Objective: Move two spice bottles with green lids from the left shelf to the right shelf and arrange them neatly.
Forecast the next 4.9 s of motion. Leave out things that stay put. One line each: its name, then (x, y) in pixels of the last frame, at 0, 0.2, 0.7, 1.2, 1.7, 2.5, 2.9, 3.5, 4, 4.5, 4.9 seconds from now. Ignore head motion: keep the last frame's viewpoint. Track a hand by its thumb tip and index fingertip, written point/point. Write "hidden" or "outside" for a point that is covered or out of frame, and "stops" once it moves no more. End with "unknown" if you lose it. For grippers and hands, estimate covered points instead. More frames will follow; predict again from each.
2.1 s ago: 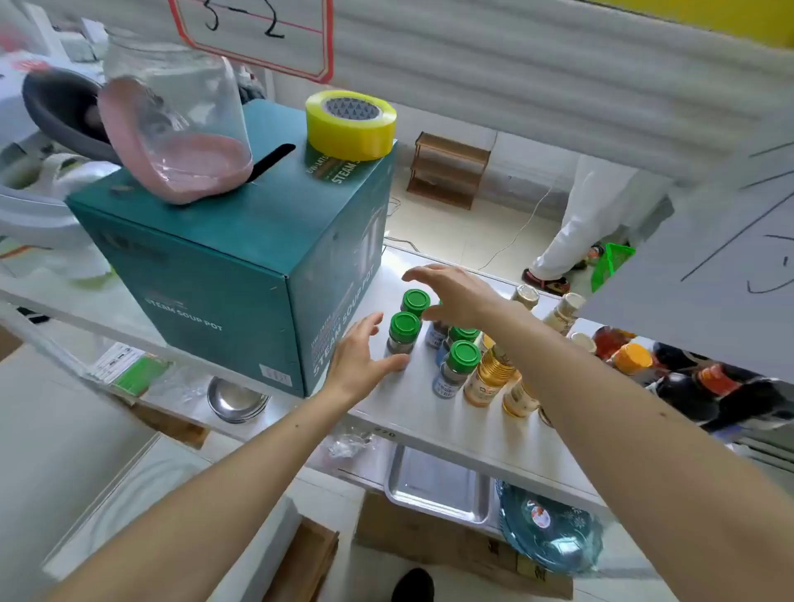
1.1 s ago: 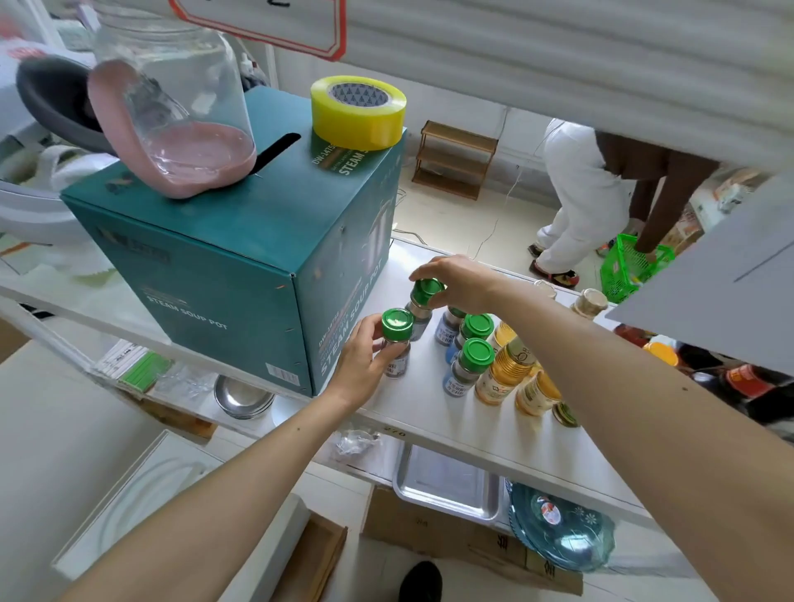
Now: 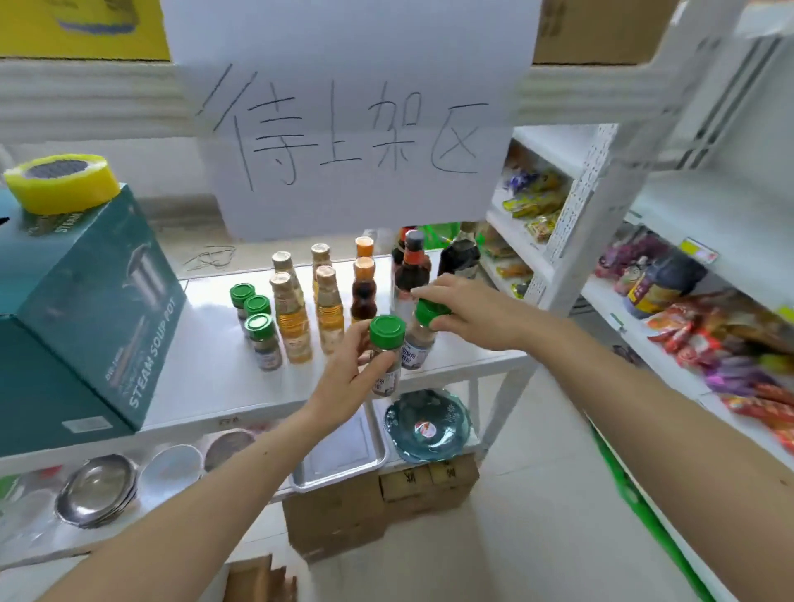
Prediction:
green-lidded spice bottle: (386, 354) (507, 373) (789, 402) outside outside outside outside stops
green-lidded spice bottle: (422, 334) (555, 361) outside outside outside outside outside outside outside outside outside
left hand: (394, 352)/(388, 325) (519, 373)/(510, 345) outside outside outside outside outside outside outside outside outside
right hand: (430, 320)/(411, 288) (565, 349)/(547, 315) outside outside outside outside outside outside outside outside outside

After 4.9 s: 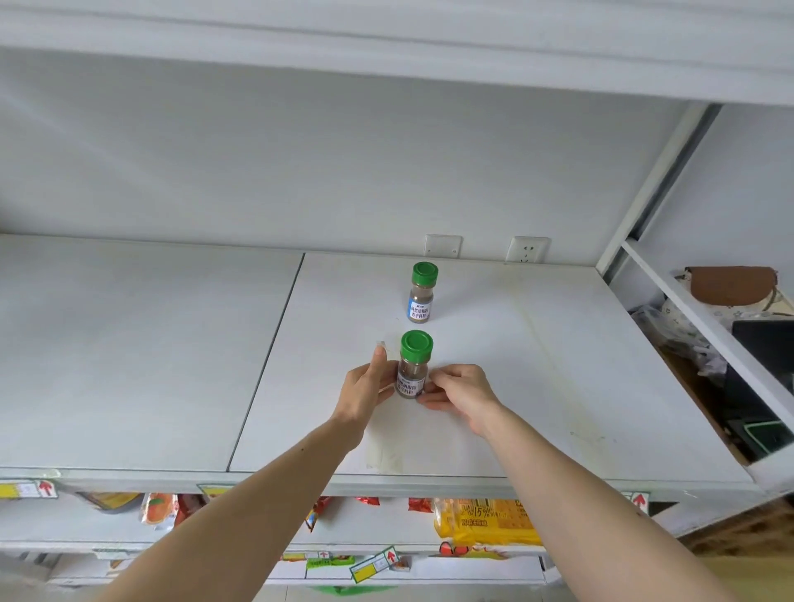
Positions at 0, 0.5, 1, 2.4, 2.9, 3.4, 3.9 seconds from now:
green-lidded spice bottle: (413, 364) (422, 323) (422, 314) (423, 313) (423, 313) hidden hidden
left hand: (384, 350)/(409, 369) (400, 315)/(425, 329) (392, 313)/(412, 322) (395, 407)/(388, 394) outside unknown
right hand: (435, 378)/(428, 384) (440, 344)/(426, 343) (434, 341)/(425, 327) (424, 402)/(419, 393) outside outside unknown

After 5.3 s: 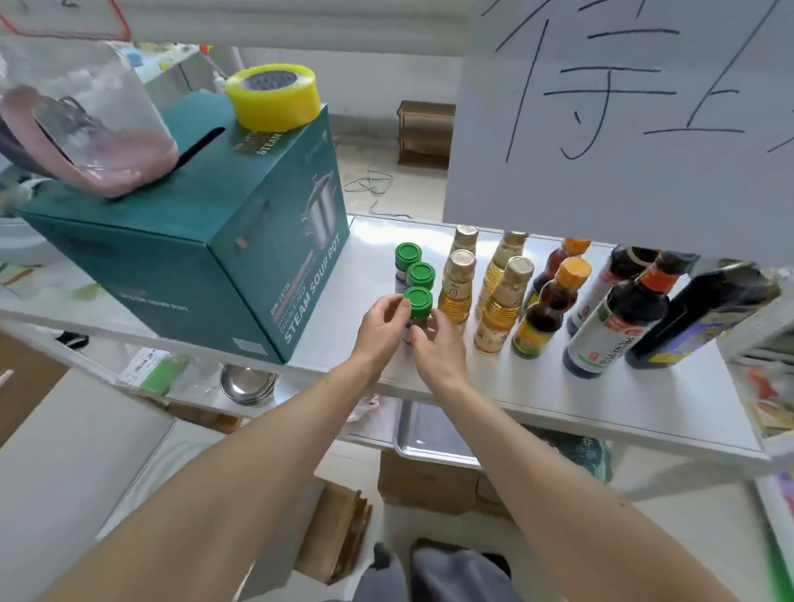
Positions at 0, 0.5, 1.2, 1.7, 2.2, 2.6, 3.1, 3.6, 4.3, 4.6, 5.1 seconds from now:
green-lidded spice bottle: (417, 315) (418, 334) (447, 349) (449, 348) (455, 349) (490, 378) (743, 521) outside outside hidden hidden
green-lidded spice bottle: (419, 281) (419, 281) (416, 292) (401, 305) (402, 314) (432, 351) (674, 487) outside outside hidden hidden
left hand: (406, 303)/(410, 301) (407, 307)/(411, 319) (422, 271)/(405, 279) (409, 287)/(402, 291) (411, 297)/(409, 300) (438, 330)/(441, 330) (697, 467)/(689, 467) outside unknown
right hand: (410, 325)/(416, 309) (403, 332)/(424, 314) (436, 347)/(457, 331) (431, 349)/(458, 329) (441, 342)/(461, 329) (481, 368)/(500, 359) (755, 518)/(774, 503) outside unknown

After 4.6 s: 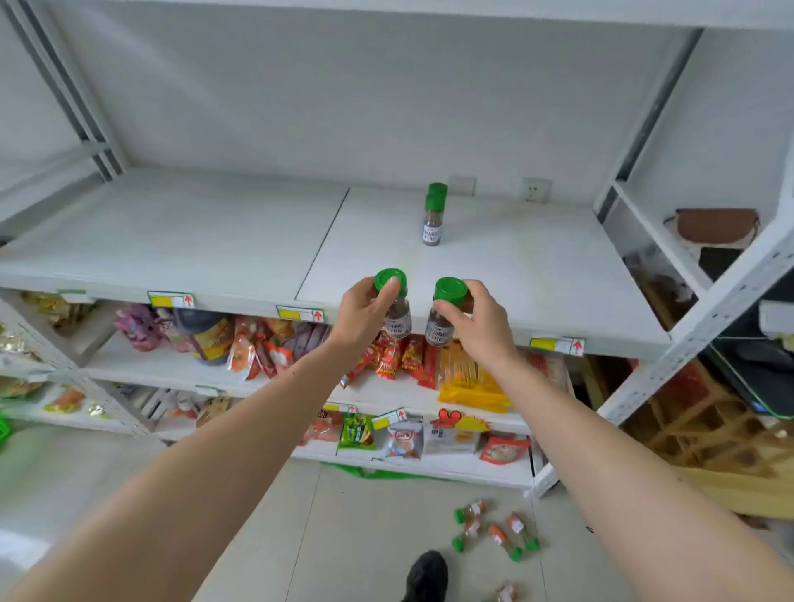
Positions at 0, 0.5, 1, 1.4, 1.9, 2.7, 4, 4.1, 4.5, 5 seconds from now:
green-lidded spice bottle: (444, 312) (448, 255) (443, 255) (443, 255) (443, 255) (443, 255) (437, 252) (432, 249) (428, 243) (428, 241)
green-lidded spice bottle: (395, 303) (411, 239) (421, 232) (421, 230) (426, 232) (430, 221) stops
left hand: (398, 280)/(402, 290) (416, 220)/(414, 234) (428, 219)/(425, 232) (416, 216)/(421, 231) (409, 221)/(423, 242) (409, 223)/(420, 239) (413, 244)/(428, 261) (409, 242)/(423, 259) (408, 238)/(421, 251) (409, 233)/(422, 248)
right hand: (436, 301)/(450, 293) (440, 244)/(452, 240) (435, 248)/(446, 240) (469, 216)/(449, 239) (471, 221)/(436, 246) (468, 216)/(432, 236) (468, 245)/(442, 261) (462, 243)/(437, 259) (456, 243)/(433, 258) (454, 240)/(434, 254)

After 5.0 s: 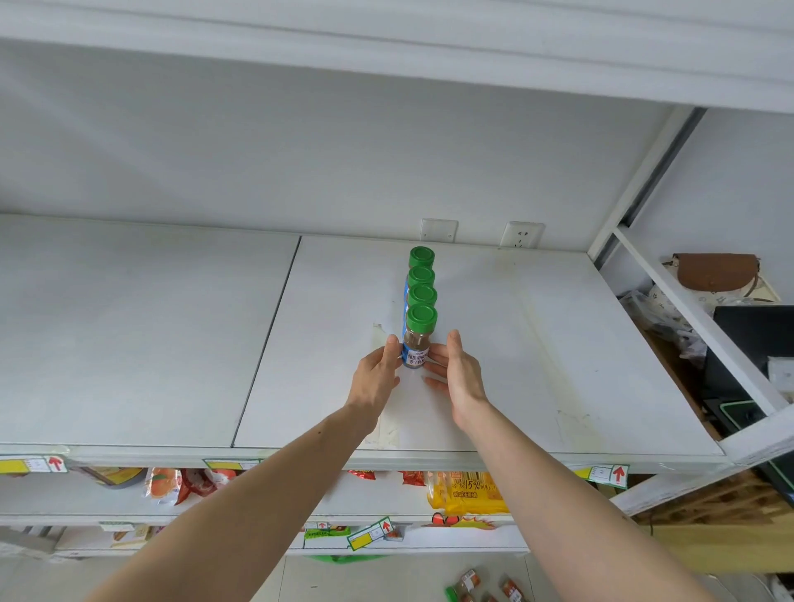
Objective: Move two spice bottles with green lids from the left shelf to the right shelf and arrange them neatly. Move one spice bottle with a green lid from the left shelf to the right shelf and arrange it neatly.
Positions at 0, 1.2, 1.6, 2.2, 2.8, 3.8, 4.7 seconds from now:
left hand: (392, 334)/(409, 346) (400, 390)/(400, 391) (362, 507)/(357, 487) outside unknown
right hand: (452, 335)/(424, 348) (437, 380)/(426, 393) (396, 463)/(389, 483) outside unknown

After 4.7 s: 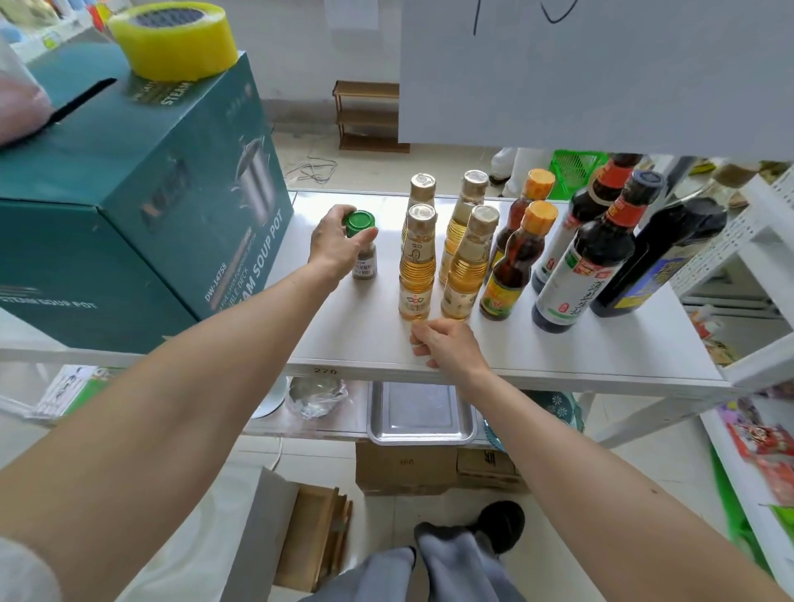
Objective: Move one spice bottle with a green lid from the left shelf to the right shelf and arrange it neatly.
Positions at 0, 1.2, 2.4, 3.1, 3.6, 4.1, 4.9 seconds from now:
green-lidded spice bottle: (362, 245) (569, 397) outside outside outside outside outside
left hand: (372, 229)/(354, 210) (600, 366)/(574, 351) outside outside outside outside outside
right hand: (415, 320)/(411, 332) (577, 408)/(573, 392) outside outside outside outside outside

